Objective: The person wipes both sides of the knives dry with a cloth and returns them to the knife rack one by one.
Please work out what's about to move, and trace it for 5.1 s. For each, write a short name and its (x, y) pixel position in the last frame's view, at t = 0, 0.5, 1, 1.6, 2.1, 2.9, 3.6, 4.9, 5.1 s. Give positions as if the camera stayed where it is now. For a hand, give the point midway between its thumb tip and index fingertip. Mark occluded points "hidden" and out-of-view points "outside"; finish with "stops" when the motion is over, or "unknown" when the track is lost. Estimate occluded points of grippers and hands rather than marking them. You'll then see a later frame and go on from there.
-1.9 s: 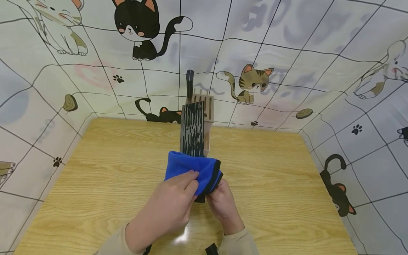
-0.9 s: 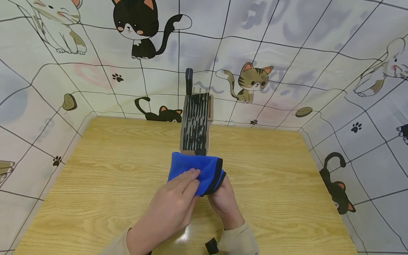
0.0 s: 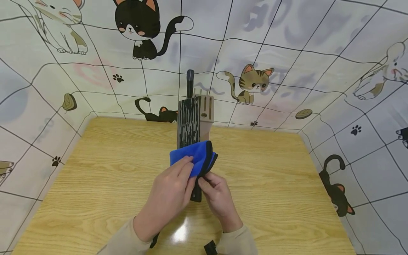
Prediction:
cleaver with black-striped blade and black handle: (190, 140) (188, 140) (185, 144) (191, 146) (199, 144) (185, 148) (176, 155) (178, 155) (179, 153)
blue cloth with black trim: (193, 160) (191, 153) (188, 149) (176, 143) (157, 126) (178, 144) (165, 129) (167, 140) (172, 146)
left hand: (197, 172) (192, 163) (183, 155) (168, 141) (155, 137) (188, 155) (173, 139) (176, 151) (181, 157)
right hand: (198, 174) (197, 176) (195, 178) (198, 178) (204, 174) (195, 181) (190, 188) (190, 185) (192, 183)

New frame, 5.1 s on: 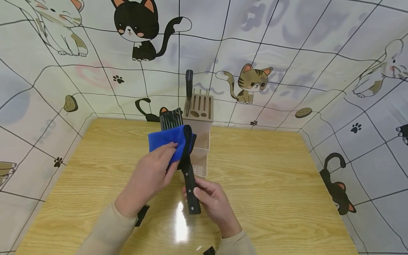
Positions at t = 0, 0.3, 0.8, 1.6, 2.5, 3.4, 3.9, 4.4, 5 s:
cleaver with black-striped blade and black handle: (178, 152) (182, 150) (180, 150) (171, 157) (178, 156) (178, 148) (183, 146) (179, 149) (175, 152)
blue cloth with black trim: (171, 145) (177, 151) (176, 148) (157, 126) (168, 140) (162, 149) (146, 145) (144, 139) (166, 147)
left hand: (180, 157) (185, 164) (183, 160) (162, 137) (174, 149) (163, 155) (145, 149) (143, 148) (167, 159)
right hand: (192, 183) (194, 181) (193, 182) (188, 189) (190, 184) (192, 177) (198, 176) stops

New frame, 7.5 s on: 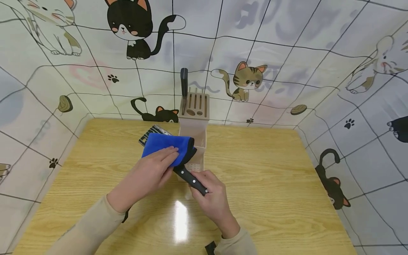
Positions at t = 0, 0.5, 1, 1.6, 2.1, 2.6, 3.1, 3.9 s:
blue cloth with black trim: (168, 151) (161, 143) (163, 147) (152, 137) (148, 131) (153, 139) (143, 137) (146, 142)
left hand: (179, 161) (172, 152) (175, 158) (162, 144) (156, 137) (161, 144) (147, 141) (152, 152)

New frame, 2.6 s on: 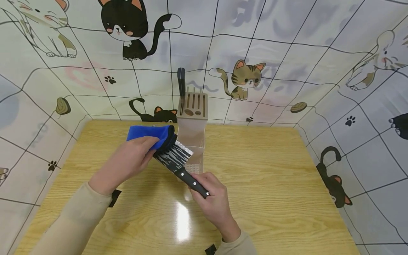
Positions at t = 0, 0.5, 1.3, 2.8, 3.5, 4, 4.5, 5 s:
blue cloth with black trim: (150, 140) (140, 139) (144, 143) (150, 142) (160, 149) (151, 142) (142, 138) (149, 141)
left hand: (159, 146) (144, 142) (149, 153) (159, 152) (167, 164) (157, 154) (148, 143) (158, 153)

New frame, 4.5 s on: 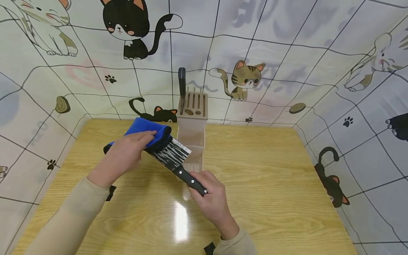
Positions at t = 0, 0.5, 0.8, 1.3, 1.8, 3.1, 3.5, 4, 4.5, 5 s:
blue cloth with black trim: (143, 137) (150, 141) (159, 147) (159, 147) (144, 138) (151, 145) (162, 153) (169, 163) (176, 170) (184, 177)
left hand: (148, 142) (158, 152) (166, 163) (167, 161) (151, 144) (163, 154) (173, 163) (183, 171) (191, 179) (199, 187)

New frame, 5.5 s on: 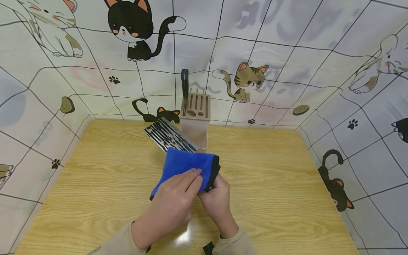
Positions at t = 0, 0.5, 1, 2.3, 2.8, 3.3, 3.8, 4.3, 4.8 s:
blue cloth with black trim: (186, 172) (183, 165) (181, 165) (182, 164) (170, 153) (156, 140) (150, 135) (160, 146) (166, 153)
left hand: (199, 185) (193, 175) (194, 177) (194, 173) (182, 160) (166, 147) (160, 142) (173, 154) (177, 164)

